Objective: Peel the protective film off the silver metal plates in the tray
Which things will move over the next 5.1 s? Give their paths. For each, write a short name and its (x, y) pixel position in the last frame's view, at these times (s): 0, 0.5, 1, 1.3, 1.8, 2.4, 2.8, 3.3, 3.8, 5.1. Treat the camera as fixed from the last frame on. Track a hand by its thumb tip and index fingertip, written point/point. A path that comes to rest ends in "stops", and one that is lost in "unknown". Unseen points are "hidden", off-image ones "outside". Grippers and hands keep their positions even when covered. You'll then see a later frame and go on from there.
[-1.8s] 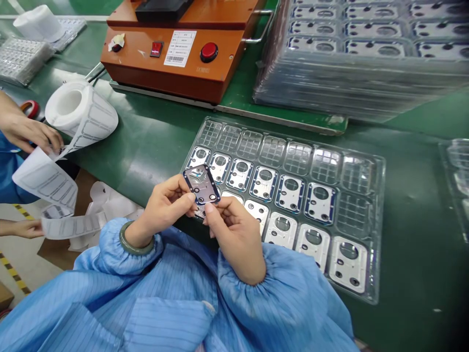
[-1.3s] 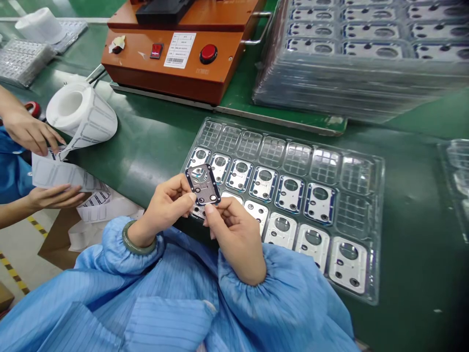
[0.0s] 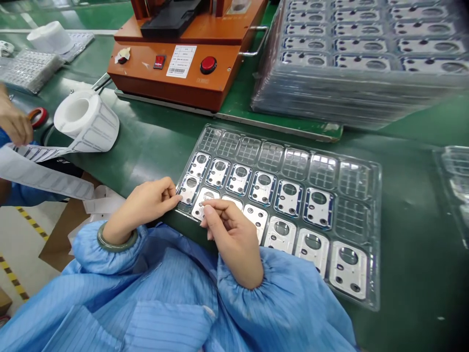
left hand: (178, 198)/(170, 200) (185, 202)/(194, 189) (157, 184)/(163, 179) (164, 184)/(171, 180) (167, 183)/(175, 180) (91, 156)/(70, 143) (89, 152)/(89, 152) (85, 145)/(82, 142) (87, 160)/(85, 159) (79, 154)/(80, 153)

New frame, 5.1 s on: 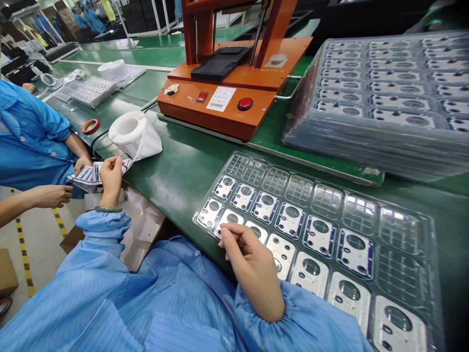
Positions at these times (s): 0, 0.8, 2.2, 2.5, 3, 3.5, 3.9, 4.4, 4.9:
clear film with dark blue adhesive border: hidden (145, 162) (245, 211) (240, 213) (235, 212) (232, 214) (227, 208) (232, 216) (235, 219)
left hand: (120, 159)/(120, 158) (147, 166)/(137, 154) (207, 208)/(195, 178) (218, 208)/(222, 206) (216, 208)/(221, 209) (219, 213)/(216, 215) (216, 210)/(212, 215) (220, 215)/(216, 218) (221, 216)/(216, 220)
right hand: (223, 230)/(219, 230) (226, 228)/(222, 226) (240, 228)/(239, 236) (239, 228)/(238, 235) (247, 227)/(235, 229) (250, 227)/(230, 233) (247, 225)/(238, 213) (239, 226)/(235, 226) (239, 232)/(235, 235)

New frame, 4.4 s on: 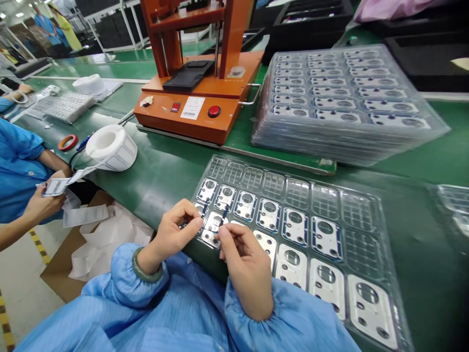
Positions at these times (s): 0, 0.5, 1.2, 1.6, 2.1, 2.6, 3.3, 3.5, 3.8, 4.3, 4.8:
clear film with dark blue adhesive border: (214, 220) (217, 223) (211, 231) (215, 230) stops
left hand: (202, 220)/(200, 224) (203, 221)/(200, 226) (213, 227)/(211, 229) (212, 228)/(208, 231) (206, 231)/(205, 234) stops
right hand: (221, 229)/(219, 229) (221, 235)/(219, 239) (228, 238)/(226, 242) (227, 239)/(225, 249) (221, 241)/(220, 252) (220, 240)/(219, 252) (219, 240)/(218, 250) (220, 239)/(219, 250) (221, 240)/(220, 251) stops

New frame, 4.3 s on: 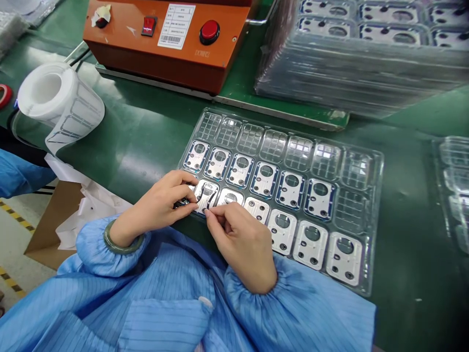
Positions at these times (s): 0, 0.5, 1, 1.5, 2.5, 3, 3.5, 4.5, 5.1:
silver metal plate: (206, 197) (206, 197) (206, 197) (206, 197) (206, 197) (219, 196) (244, 188) (236, 195) (224, 199)
clear film with dark blue adhesive border: (205, 198) (205, 197) (205, 198) (204, 197) (206, 194) (220, 196) (245, 188) (237, 195) (225, 199)
left hand: (194, 204)/(193, 204) (194, 203)/(193, 204) (192, 205)/(192, 204) (190, 203)/(192, 204) (196, 205)/(197, 203) (206, 201)/(203, 198) (202, 195)/(207, 160) (222, 197)/(221, 199) (212, 192)/(218, 184)
right hand: (212, 210)/(211, 220) (213, 211)/(210, 220) (208, 213)/(211, 219) (208, 210)/(211, 218) (209, 205)/(213, 214) (226, 209)/(223, 213) (241, 211)/(239, 217) (233, 214)/(235, 218) (225, 218)/(225, 223)

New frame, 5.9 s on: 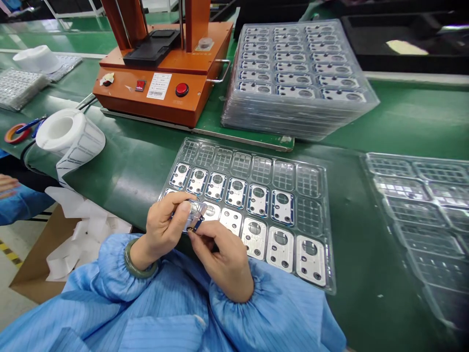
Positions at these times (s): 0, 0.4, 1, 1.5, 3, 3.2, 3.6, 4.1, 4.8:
silver metal plate: (194, 215) (194, 214) (189, 217) (188, 216) (185, 211) stops
left hand: (184, 205)/(195, 201) (184, 205)/(190, 198) (178, 202)/(181, 197) (178, 202)/(182, 198) (179, 198)/(185, 196) stops
right hand: (194, 232)/(195, 240) (196, 231)/(196, 236) (199, 240)/(192, 240) (202, 236)/(196, 236) (220, 311)/(206, 289) (230, 303)/(217, 287) (233, 300)/(227, 287) (198, 278)/(198, 263) (193, 281)/(196, 274)

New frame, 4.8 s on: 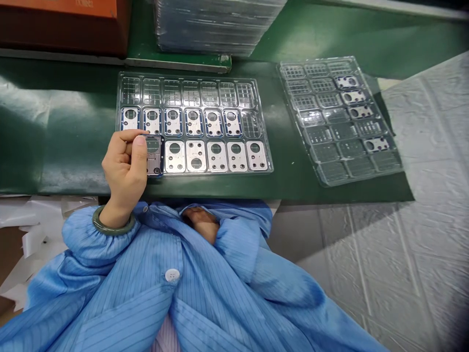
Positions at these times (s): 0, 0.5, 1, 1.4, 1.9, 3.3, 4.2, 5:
silver metal plate: (152, 155) (154, 157) (154, 156) (157, 157) (151, 155) (194, 153) stops
clear film with dark blue adhesive border: (155, 155) (156, 157) (157, 156) (159, 157) (153, 154) (195, 152) stops
black tweezers: hidden hidden hidden hidden (243, 168) (252, 116) stops
left hand: (142, 137)/(148, 139) (144, 137)/(148, 138) (144, 139)/(150, 138) (145, 141)/(149, 138) (136, 139)/(143, 145) (197, 152)/(195, 141) stops

